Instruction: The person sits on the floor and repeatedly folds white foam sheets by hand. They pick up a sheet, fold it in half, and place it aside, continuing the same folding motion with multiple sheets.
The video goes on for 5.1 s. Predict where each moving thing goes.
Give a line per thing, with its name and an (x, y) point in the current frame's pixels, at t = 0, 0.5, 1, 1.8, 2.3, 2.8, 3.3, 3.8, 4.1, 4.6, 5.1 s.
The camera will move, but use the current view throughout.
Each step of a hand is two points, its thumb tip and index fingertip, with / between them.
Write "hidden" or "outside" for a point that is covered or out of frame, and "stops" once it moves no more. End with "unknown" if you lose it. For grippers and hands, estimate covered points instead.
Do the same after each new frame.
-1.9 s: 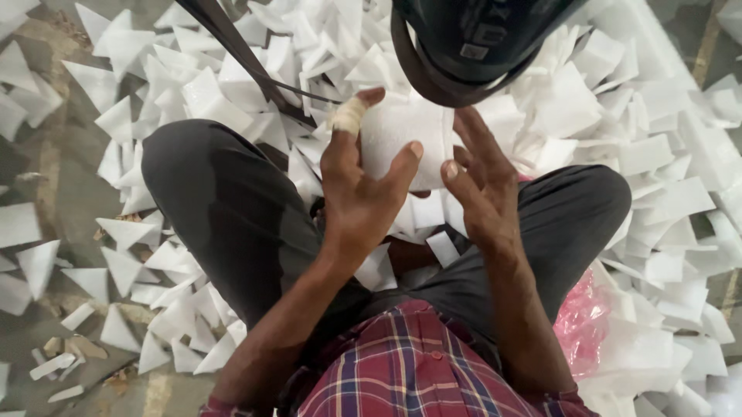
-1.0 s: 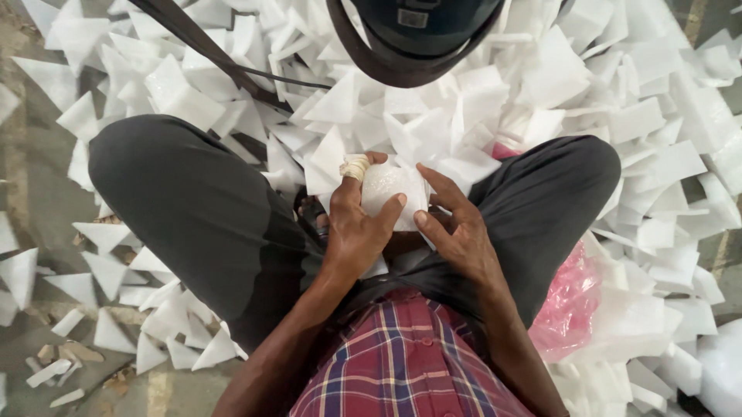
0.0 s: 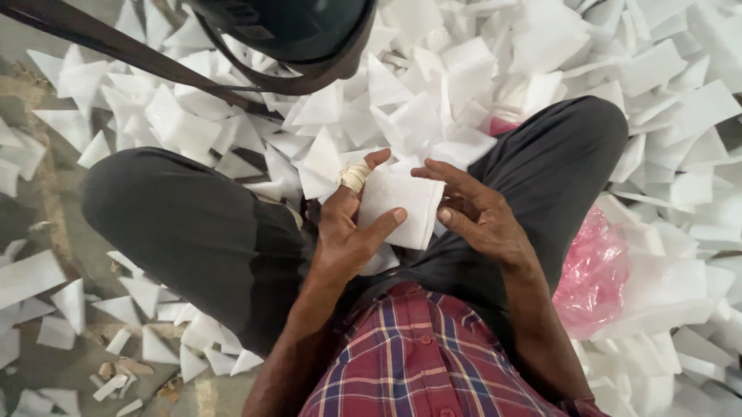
white folded foam square: (401, 208) (403, 224) (432, 192) (450, 180) (452, 202) (448, 212) (447, 207) (458, 224) (535, 170) (574, 190) hidden
left hand: (402, 213)/(386, 155) (403, 221)/(391, 160) (417, 232)/(413, 212) (416, 224)/(410, 197) (409, 233)/(399, 218) (404, 230)/(399, 216) (402, 225)/(399, 214) (350, 194)/(351, 187) (358, 194)/(358, 190) (389, 195)/(396, 192) (367, 191)/(369, 185)
right hand: (437, 212)/(428, 161) (445, 229)/(427, 207) (448, 244)/(438, 222) (416, 224)/(424, 209) (489, 239)/(462, 208) (445, 225)/(466, 167) (442, 221)/(460, 171) (468, 232)/(446, 189) (524, 187)/(545, 155) (597, 192)/(616, 169) (584, 147)/(605, 145)

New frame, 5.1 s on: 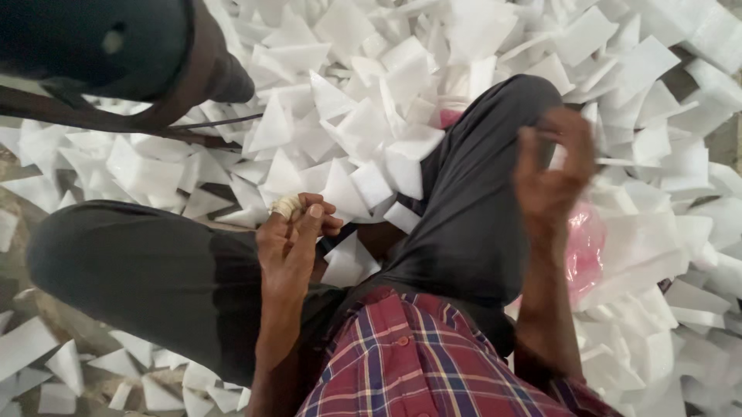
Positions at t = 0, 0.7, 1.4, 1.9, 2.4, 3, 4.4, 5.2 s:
white foam corner piece: (410, 159) (409, 132) (396, 154) (403, 152) (422, 134) (363, 177) (362, 189) (350, 188)
white foam triangle: hidden hidden (319, 170) (319, 179) (307, 182) (317, 179) (328, 194) (316, 200)
left hand: (317, 208)/(321, 200) (355, 206)/(330, 185) (328, 203)/(308, 194) (323, 216)/(303, 197) (272, 203)/(270, 183) (321, 197)/(306, 188) (335, 200)/(320, 168) (272, 215)/(303, 167)
right hand: (527, 129)/(545, 124) (408, 131)/(437, 96) (397, 144)/(407, 120) (406, 139)/(418, 114) (431, 138)/(449, 105) (373, 175)/(377, 136) (374, 190)/(381, 151) (358, 185)/(367, 141)

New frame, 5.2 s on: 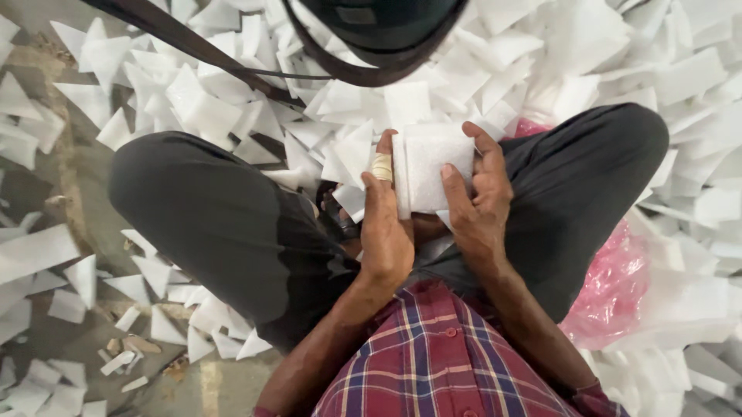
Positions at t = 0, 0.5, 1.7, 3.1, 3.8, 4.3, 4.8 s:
white foam corner piece: (438, 169) (445, 132) (439, 178) (454, 209) (453, 211) (459, 191) (461, 93)
white foam triangle: (401, 174) (401, 138) (405, 178) (415, 190) (417, 200) (418, 188) hidden
left hand: (363, 178)/(393, 138) (312, 157)/(391, 98) (345, 197)/(392, 147) (418, 213)/(411, 159) (424, 219)/(410, 170) (346, 200)/(398, 141) (311, 73)/(407, 14)
right hand: (446, 168)/(466, 126) (456, 125)/(482, 76) (447, 185)/(459, 141) (459, 192)/(461, 169) (462, 190)/(458, 174) (461, 162)/(452, 148) (477, 7)/(476, 21)

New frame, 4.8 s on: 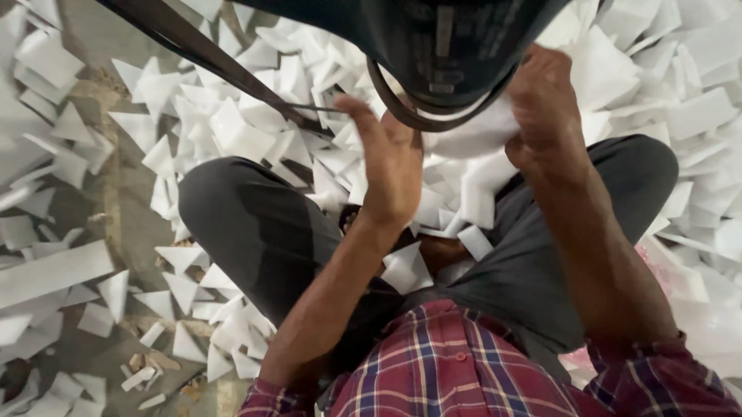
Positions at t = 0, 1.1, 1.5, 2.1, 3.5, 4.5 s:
white foam corner piece: (473, 130) (444, 235) (451, 241) (473, 227) (441, 210) (435, 160)
white foam triangle: hidden hidden hidden (451, 225) (416, 210) (401, 163)
dark teal heat gun: (446, 52) (446, 52) (446, 52) outside outside outside
left hand: (337, 110)/(425, 60) (441, 266)/(414, 198) (463, 277)/(424, 211) outside (398, 183)/(403, 184) (395, 176)/(391, 135)
right hand: (489, 56)/(488, 67) (449, 207)/(439, 201) (457, 216)/(447, 210) (491, 196)/(478, 187) (445, 204)/(449, 180) (439, 201)/(449, 156)

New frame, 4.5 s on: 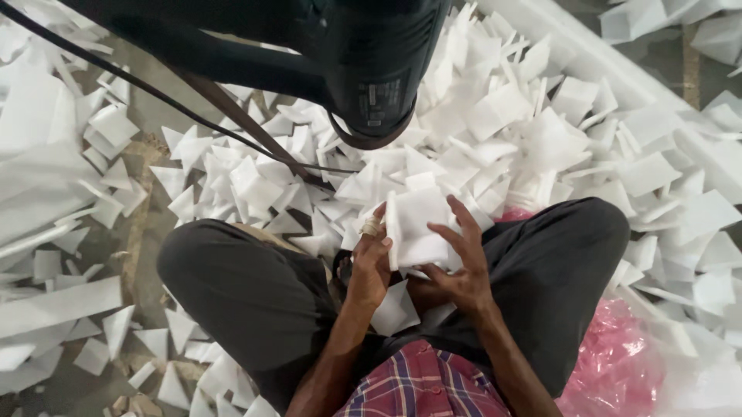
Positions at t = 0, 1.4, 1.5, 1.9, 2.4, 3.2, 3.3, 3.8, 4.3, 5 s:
white foam corner piece: (422, 228) (441, 242) (443, 248) (437, 250) (377, 157) hidden hidden hidden hidden hidden
white foam triangle: (393, 229) (417, 234) (420, 237) (417, 240) (352, 146) hidden hidden hidden hidden hidden
white L-shaped foam piece: hidden hidden hidden hidden (447, 245) (447, 245) (447, 245) (447, 245) (447, 245) (472, 235)
left hand: (387, 240)/(386, 204) (415, 229)/(425, 211) (421, 238)/(424, 211) (416, 237)/(418, 216) (296, 200)/(335, 187) (364, 197)/(379, 197) (367, 198)/(383, 199) (372, 202)/(381, 205) (376, 203)/(379, 208) (411, 240)/(406, 236)
right hand: (424, 264)/(433, 226) (465, 248)/(474, 212) (465, 248)/(475, 214) (463, 244)/(468, 221) (422, 153)/(433, 127) (589, 185)/(585, 167) (597, 132)/(597, 112) (561, 168)/(561, 158) (555, 121)/(557, 116) (478, 233)/(479, 207)

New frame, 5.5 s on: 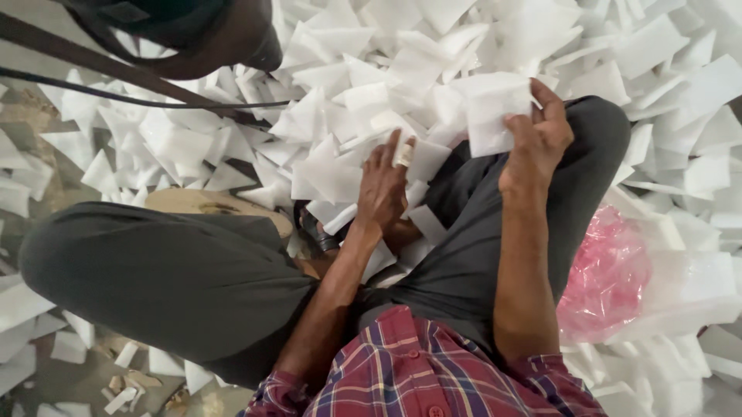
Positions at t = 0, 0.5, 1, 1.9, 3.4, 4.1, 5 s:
white L-shaped foam piece: (496, 112) (577, 41) (591, 52) (609, 47) (578, 59) (468, 92) (375, 189)
left hand: (395, 180)/(408, 148) (420, 162)/(412, 159) (464, 125)/(473, 70) (397, 126)/(385, 122) (395, 155)/(404, 148) (339, 185)/(362, 163) (364, 199)/(360, 170)
right hand: (511, 118)/(529, 81) (585, 55)/(596, 18) (586, 66)/(579, 39) (605, 58)/(600, 35) (585, 66)/(579, 44) (487, 92)/(511, 47) (400, 195)/(421, 154)

